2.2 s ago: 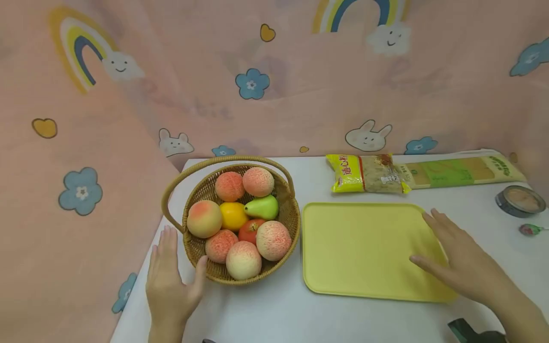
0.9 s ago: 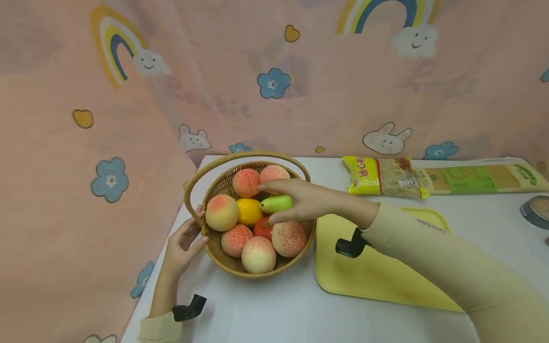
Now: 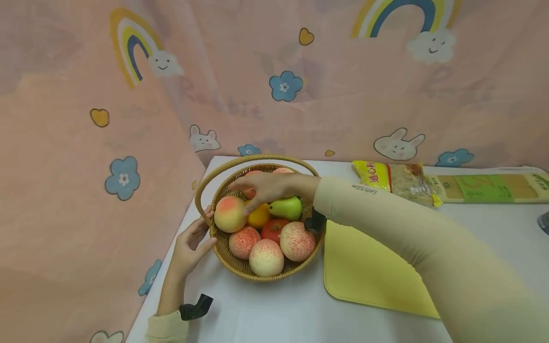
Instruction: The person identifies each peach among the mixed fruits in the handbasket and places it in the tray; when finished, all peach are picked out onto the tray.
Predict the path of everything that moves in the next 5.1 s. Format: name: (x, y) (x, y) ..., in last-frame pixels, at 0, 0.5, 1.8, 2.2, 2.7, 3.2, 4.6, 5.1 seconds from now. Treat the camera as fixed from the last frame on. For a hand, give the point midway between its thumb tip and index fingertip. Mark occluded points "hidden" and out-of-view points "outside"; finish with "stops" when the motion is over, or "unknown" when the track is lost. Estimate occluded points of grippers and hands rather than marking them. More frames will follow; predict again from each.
smooth yellow peach with red blush: (230, 214) (230, 214) (237, 206) (253, 207) (334, 219) (365, 219) (353, 219) (343, 226)
right hand: (244, 200) (240, 203) (247, 204) (264, 205) (346, 217) (373, 217) (367, 212) (350, 210)

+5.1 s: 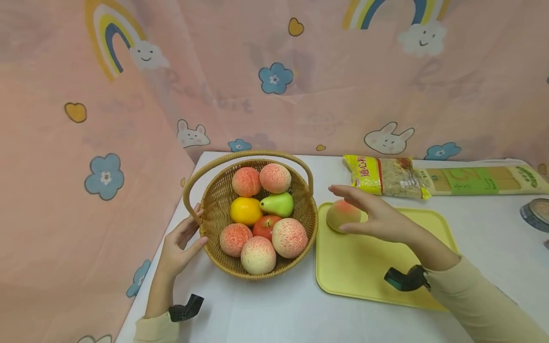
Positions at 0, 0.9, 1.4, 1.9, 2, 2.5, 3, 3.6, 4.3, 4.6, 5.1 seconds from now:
round red speckled peach: (246, 181) (246, 181) (244, 183) (243, 182) (242, 182) (242, 182) (243, 181) (235, 182) (232, 183) stops
right hand: (341, 206) (261, 186) (249, 180) (248, 177) (248, 176) (245, 173) (247, 174) (242, 176) (244, 175) (243, 176) (241, 178)

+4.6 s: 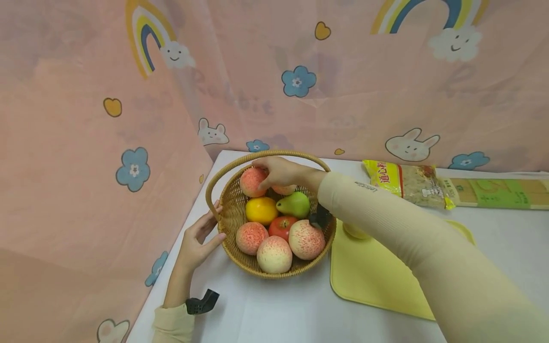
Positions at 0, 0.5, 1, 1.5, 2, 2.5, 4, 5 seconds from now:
round red speckled peach: (253, 181) (252, 182) (252, 183) (251, 184) (250, 189) (282, 213) (412, 229) (413, 227)
right hand: (262, 175) (260, 178) (260, 182) (256, 182) (256, 189) (288, 211) (414, 224) (423, 213)

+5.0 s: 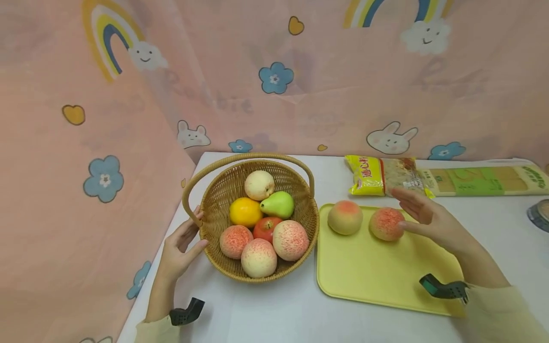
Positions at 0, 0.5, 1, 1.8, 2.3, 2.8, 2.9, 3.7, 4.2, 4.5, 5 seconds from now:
right hand: (401, 206) (365, 214) (302, 209) (256, 179) (255, 182) (254, 177) (255, 178) (260, 181) stops

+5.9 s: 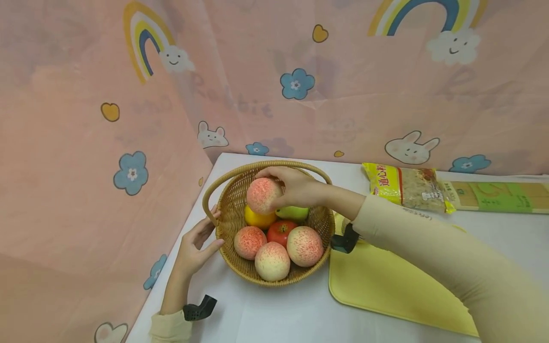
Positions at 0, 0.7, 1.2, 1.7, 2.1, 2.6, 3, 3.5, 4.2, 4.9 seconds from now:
oval pink speckled peach: (263, 195) (329, 220) (429, 224) (461, 235) (460, 238) stops
right hand: (270, 194) (335, 216) (435, 223) (469, 231) (466, 232) (472, 233) (455, 222) (371, 230) (314, 239) (311, 238)

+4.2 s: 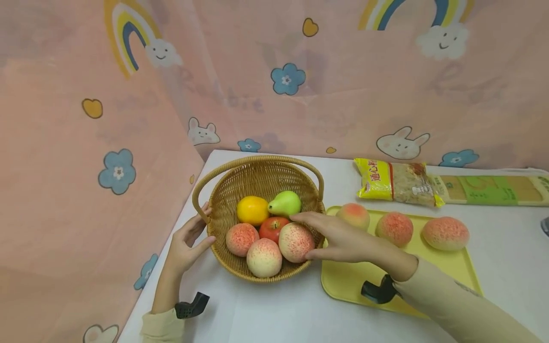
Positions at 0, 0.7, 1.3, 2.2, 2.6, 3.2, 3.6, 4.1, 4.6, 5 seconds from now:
large pink and cream speckled peach: (297, 242) (296, 235) (335, 230) (359, 267) (356, 268) (355, 265) (354, 271) (354, 271) hidden hidden
right hand: (305, 235) (302, 234) (342, 229) (361, 258) (358, 260) (358, 257) (342, 245) (288, 240) (271, 247) (273, 253)

